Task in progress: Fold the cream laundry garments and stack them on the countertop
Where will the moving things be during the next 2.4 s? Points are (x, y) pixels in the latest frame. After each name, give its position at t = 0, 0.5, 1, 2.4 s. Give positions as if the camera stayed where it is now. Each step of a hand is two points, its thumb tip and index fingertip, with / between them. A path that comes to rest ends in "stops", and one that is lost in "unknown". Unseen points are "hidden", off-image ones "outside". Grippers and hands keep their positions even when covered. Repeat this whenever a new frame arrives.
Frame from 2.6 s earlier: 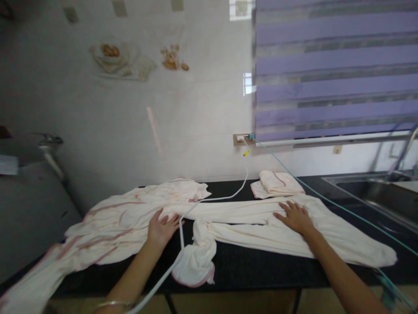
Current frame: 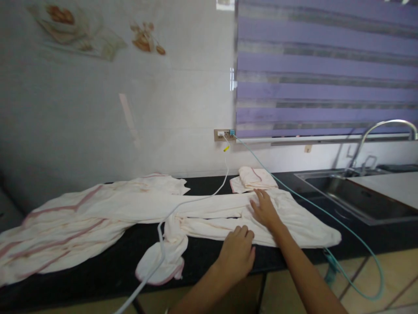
cream pants with pink trim: (232, 213) (229, 211) (224, 210) (225, 226)
left hand: (254, 250)/(254, 245) (265, 243)/(256, 249) (238, 225)/(237, 221) (213, 230)/(198, 231)
right hand: (252, 202)/(254, 190) (257, 200)/(255, 197) (261, 219)/(261, 219) (258, 224)/(263, 213)

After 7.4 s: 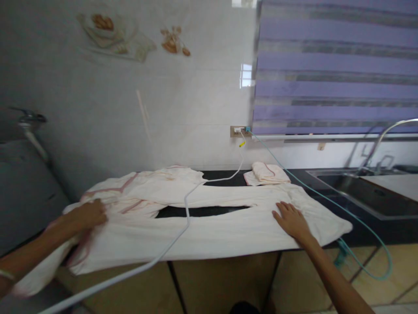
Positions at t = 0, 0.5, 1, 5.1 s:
cream pants with pink trim: hidden (217, 227) (219, 224) (226, 230)
right hand: (274, 214)/(277, 205) (274, 213)/(276, 205) (274, 213)/(276, 205) (287, 189)/(286, 189)

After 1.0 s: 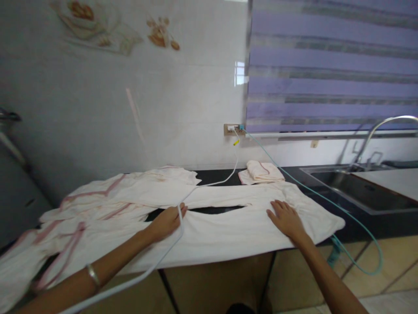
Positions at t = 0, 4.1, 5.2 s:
cream pants with pink trim: (212, 225) (221, 230) (222, 222)
left hand: (189, 213)/(188, 217) (205, 188)/(201, 189) (176, 194)/(170, 195)
right hand: (269, 212)/(271, 204) (282, 187)/(281, 187) (296, 182)/(297, 181)

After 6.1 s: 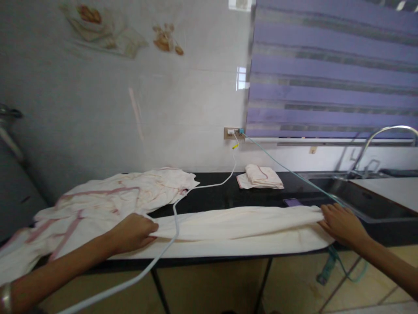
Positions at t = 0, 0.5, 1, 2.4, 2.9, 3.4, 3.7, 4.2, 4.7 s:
cream pants with pink trim: (222, 231) (221, 232) (218, 231) (206, 234) (206, 235) stops
right hand: (318, 219)/(322, 214) (324, 242)/(323, 233) (309, 220)/(311, 220) (253, 206)/(256, 204) (253, 206)/(256, 204) (252, 206)/(255, 204) (250, 206)/(254, 205) (244, 194)/(245, 196) (245, 194)/(246, 195)

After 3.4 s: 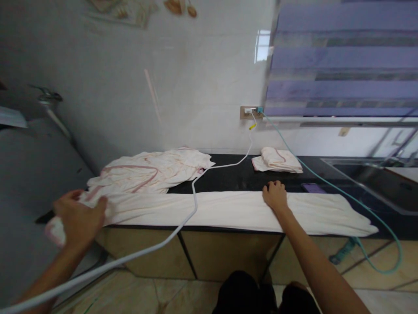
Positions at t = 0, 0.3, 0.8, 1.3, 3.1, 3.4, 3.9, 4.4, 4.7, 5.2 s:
cream pants with pink trim: (222, 210) (222, 211) (222, 211) (222, 211) (219, 208) (217, 205) (213, 199) (215, 202) (220, 206) (221, 206)
right hand: (267, 187)/(270, 186) (264, 187)/(269, 187) (258, 175)/(259, 177) (259, 176)/(260, 177) (335, 202)/(353, 211) (330, 193)/(342, 196) (269, 191)/(272, 181) (255, 193)/(257, 185) (248, 192)/(249, 184) (233, 191)/(241, 181)

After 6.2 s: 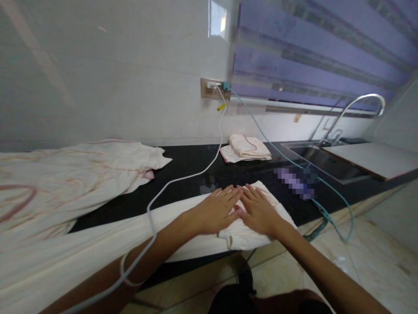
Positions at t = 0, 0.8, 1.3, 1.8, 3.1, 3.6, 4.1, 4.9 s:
cream pants with pink trim: (186, 227) (185, 219) (185, 219) (184, 223) (182, 224) (208, 213) (204, 212) (197, 221)
left hand: (243, 213)/(244, 193) (243, 225)/(250, 207) stops
right hand: (238, 209)/(235, 191) (266, 197)/(260, 184) (286, 190)/(285, 179) (309, 206)/(312, 209) (231, 204)/(228, 201) (191, 238)/(183, 220) (171, 228)/(166, 212) (202, 210)/(202, 195)

